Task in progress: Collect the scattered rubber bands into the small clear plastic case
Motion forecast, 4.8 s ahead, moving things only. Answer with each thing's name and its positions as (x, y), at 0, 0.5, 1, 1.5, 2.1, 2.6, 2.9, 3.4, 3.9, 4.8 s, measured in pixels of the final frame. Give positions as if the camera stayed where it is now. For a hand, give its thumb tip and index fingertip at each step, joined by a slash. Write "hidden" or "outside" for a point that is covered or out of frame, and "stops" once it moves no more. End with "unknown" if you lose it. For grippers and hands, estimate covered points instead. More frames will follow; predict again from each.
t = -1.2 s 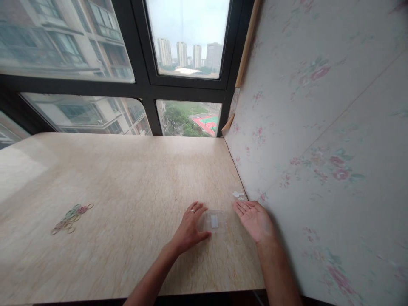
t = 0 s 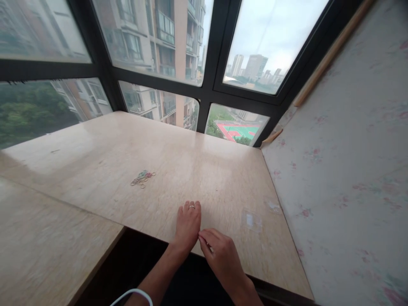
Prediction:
left hand: (193, 214)/(199, 204) (181, 216)/(188, 209) (160, 206)/(162, 198) (129, 188)/(135, 182) (140, 184)/(141, 185) (143, 174)/(140, 177) (152, 179)/(146, 171) (148, 173)/(150, 173) (134, 178)/(139, 175) (141, 178)/(145, 172)
right hand: (202, 236)/(194, 241) (188, 236)/(183, 245) (191, 235)/(189, 239) (202, 235)/(200, 240) (204, 233)/(199, 235) (203, 235)/(198, 238) (202, 235)/(198, 238) (202, 234)/(199, 237) (201, 237)/(198, 239) (148, 177)/(147, 177)

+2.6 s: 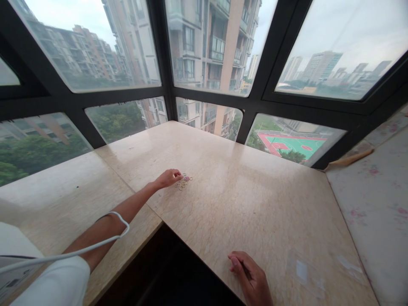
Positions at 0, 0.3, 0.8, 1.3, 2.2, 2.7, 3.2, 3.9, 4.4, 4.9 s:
left hand: (183, 176)/(181, 178) (190, 182)/(185, 173) (187, 176)/(188, 176) (176, 178)/(180, 176) (181, 179)/(185, 174) (174, 174)/(177, 171) (173, 174)/(177, 172) (177, 182)/(182, 180) (179, 176)/(179, 172) (180, 176)/(184, 174)
right hand: (234, 261)/(228, 261) (233, 261)/(228, 261) (233, 260)/(229, 261) (231, 262)/(227, 262) (186, 180)/(186, 179) (208, 162)/(208, 163) (194, 165)/(193, 166) (183, 183)/(180, 183) (214, 175)/(213, 174) (222, 170)/(221, 167)

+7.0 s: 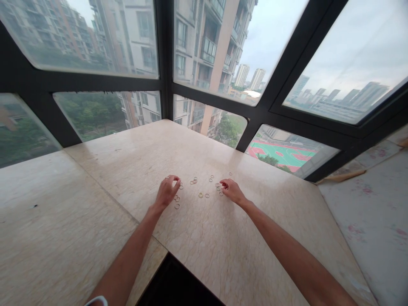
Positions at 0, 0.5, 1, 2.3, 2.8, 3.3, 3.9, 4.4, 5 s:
left hand: (179, 180)/(179, 181) (175, 182)/(174, 184) (178, 184)/(176, 182) (177, 190)/(176, 184) (175, 200)/(182, 197) (179, 199)/(187, 195) (193, 199)/(194, 200) (181, 193)/(184, 194) (183, 189)/(185, 191)
right hand: (225, 188)/(219, 184) (225, 189)/(219, 188) (227, 189)/(222, 187) (214, 183)/(210, 184) (214, 194)/(209, 194) (188, 204)/(186, 203) (198, 209)/(193, 209) (217, 194)/(212, 191) (220, 183)/(219, 186)

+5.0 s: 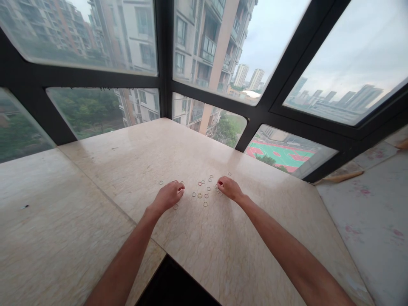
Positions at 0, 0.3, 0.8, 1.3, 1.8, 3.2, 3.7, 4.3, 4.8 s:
left hand: (182, 190)/(184, 191) (176, 190)/(176, 187) (193, 199)/(194, 202) (202, 203)/(202, 201) (193, 198)/(189, 190) (232, 189)/(231, 188) (234, 192)/(231, 190) (236, 201)/(235, 196) (225, 224)/(220, 223)
right hand: (219, 183)/(219, 186) (222, 176)/(216, 176) (198, 211)/(194, 213) (207, 201)/(203, 198) (231, 203)/(228, 203) (279, 288)/(269, 284) (280, 286)/(270, 284) (280, 287)/(273, 284) (283, 290)/(275, 287)

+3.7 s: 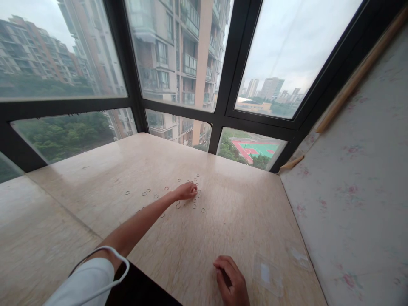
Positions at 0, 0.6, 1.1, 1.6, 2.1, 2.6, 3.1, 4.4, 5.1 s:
left hand: (196, 193)/(195, 191) (197, 200)/(198, 196) (180, 222)/(177, 222) (217, 217)/(218, 211) (218, 207)/(218, 208) (208, 192)/(209, 191) (215, 241)/(220, 240) (209, 236)/(211, 235) (208, 233)/(209, 232)
right hand: (220, 269)/(213, 268) (221, 269)/(214, 268) (221, 271)/(215, 270) (218, 274)/(211, 272) (222, 273)/(215, 271) (221, 272)/(213, 270) (220, 272)/(213, 271) (241, 264)/(237, 255) (257, 294)/(254, 279)

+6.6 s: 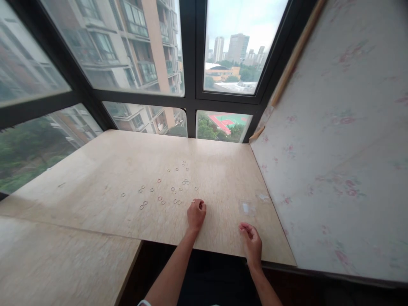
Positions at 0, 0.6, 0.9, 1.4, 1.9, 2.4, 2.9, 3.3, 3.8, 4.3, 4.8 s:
thin rubber band: hidden hidden hidden hidden hidden (182, 186) (182, 186) (183, 186) (195, 185) (241, 200) (260, 205)
right hand: (242, 227)/(242, 224) (228, 218)/(227, 215) (203, 198)/(201, 194) (184, 183)/(185, 179) (177, 183)/(176, 179) (180, 186)/(180, 182) (183, 187)/(183, 184) (182, 191)/(182, 188) (195, 183)/(197, 186) (242, 201)/(243, 202) (260, 206)/(260, 206)

